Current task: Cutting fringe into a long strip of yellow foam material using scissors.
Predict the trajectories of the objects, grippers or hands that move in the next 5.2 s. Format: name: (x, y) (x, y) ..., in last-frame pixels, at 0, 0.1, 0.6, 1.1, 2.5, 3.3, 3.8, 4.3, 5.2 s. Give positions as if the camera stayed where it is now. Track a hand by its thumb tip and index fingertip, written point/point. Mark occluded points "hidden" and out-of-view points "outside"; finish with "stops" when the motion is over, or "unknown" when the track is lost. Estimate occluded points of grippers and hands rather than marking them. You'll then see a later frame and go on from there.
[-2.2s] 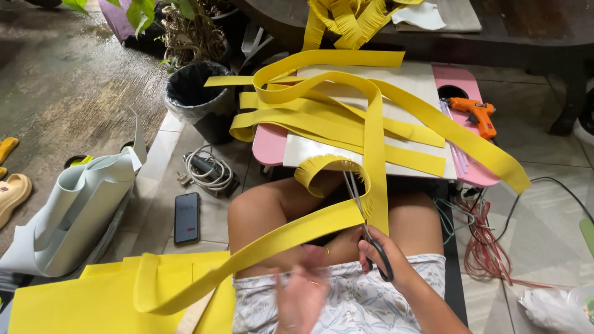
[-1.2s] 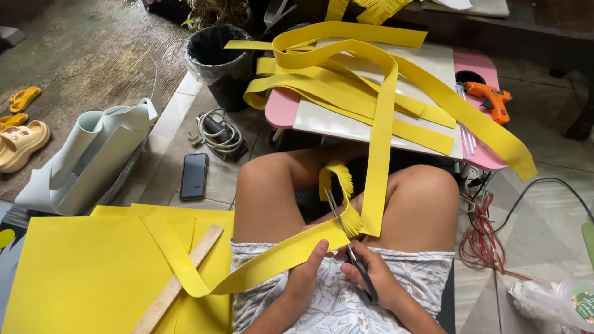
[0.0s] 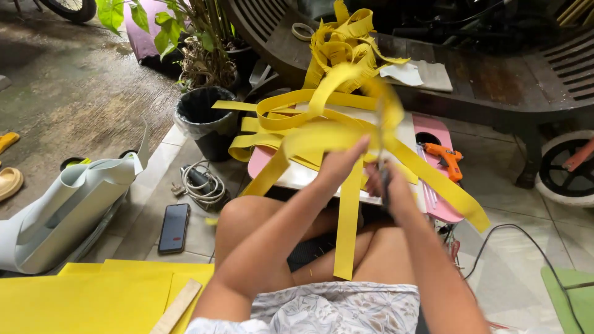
black-handled scissors: (382, 167) (361, 188) (353, 195) (352, 197) (358, 202) (351, 204) (344, 200) (340, 205) (340, 208)
partly fringed yellow foam strip: (339, 137) (331, 163) (332, 180) (331, 182) (336, 187) (331, 189) (328, 183) (323, 179) (322, 182)
left hand: (370, 139)/(360, 152) (351, 165)/(343, 172) (317, 276)/(319, 255) (316, 270)/(317, 270) (305, 272)/(303, 264) (340, 209)/(338, 197) (331, 181)/(330, 184) (328, 176)/(325, 178) (326, 177)/(325, 179)
right hand: (370, 165)/(371, 165) (350, 193)/(351, 193) (344, 204)/(339, 201) (344, 206)/(339, 203) (349, 212)/(344, 207) (343, 215)/(339, 209) (340, 211)/(333, 206) (338, 215)/(327, 213) (330, 223)/(329, 221)

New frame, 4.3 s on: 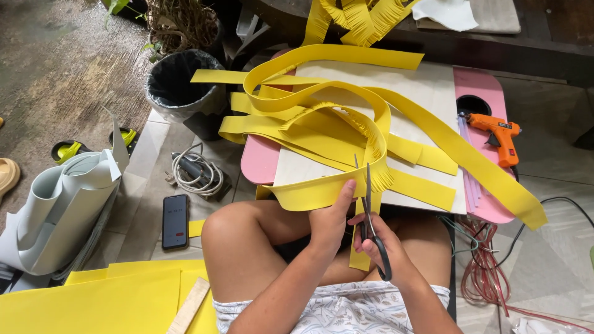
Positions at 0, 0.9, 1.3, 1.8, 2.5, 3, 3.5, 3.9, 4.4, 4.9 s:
right hand: (365, 241)/(350, 224) (354, 240)/(353, 231) (362, 246)/(354, 228) (352, 242)/(354, 229) (348, 244)/(353, 229) (345, 247)/(355, 225) (349, 250)/(357, 232) (347, 245)/(358, 231) (348, 248)/(356, 228) (353, 247)/(354, 231)

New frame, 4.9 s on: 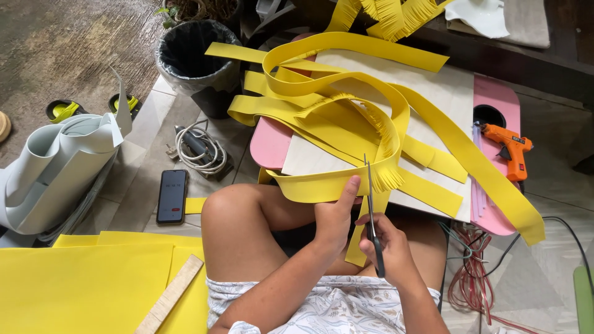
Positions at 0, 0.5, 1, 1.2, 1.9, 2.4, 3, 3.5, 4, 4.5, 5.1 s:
right hand: (359, 242)/(358, 226) (354, 238)/(359, 226) (351, 237)/(361, 225) stops

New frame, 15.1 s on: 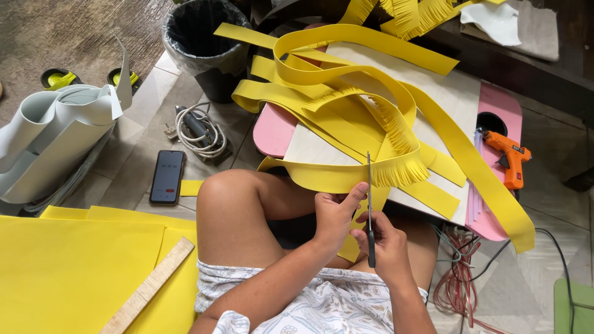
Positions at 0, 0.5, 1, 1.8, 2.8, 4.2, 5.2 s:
black-handled scissors: (370, 213) (384, 214) (405, 208) (402, 206) (396, 207) (395, 209) (391, 206)
partly fringed yellow foam strip: (369, 175) (377, 174) (388, 169) (384, 170) (381, 173) (381, 174) (375, 171)
left hand: (365, 189)/(364, 190) (289, 160)/(276, 131) (128, 170)/(120, 153) (129, 173)/(125, 162) (126, 175)/(125, 164) (266, 184)/(263, 171) (265, 183)/(264, 201)
right hand: (350, 233)/(359, 225) (367, 229)/(369, 224) (389, 222)/(391, 217) (385, 223)/(389, 217) (379, 226)/(385, 216) stops

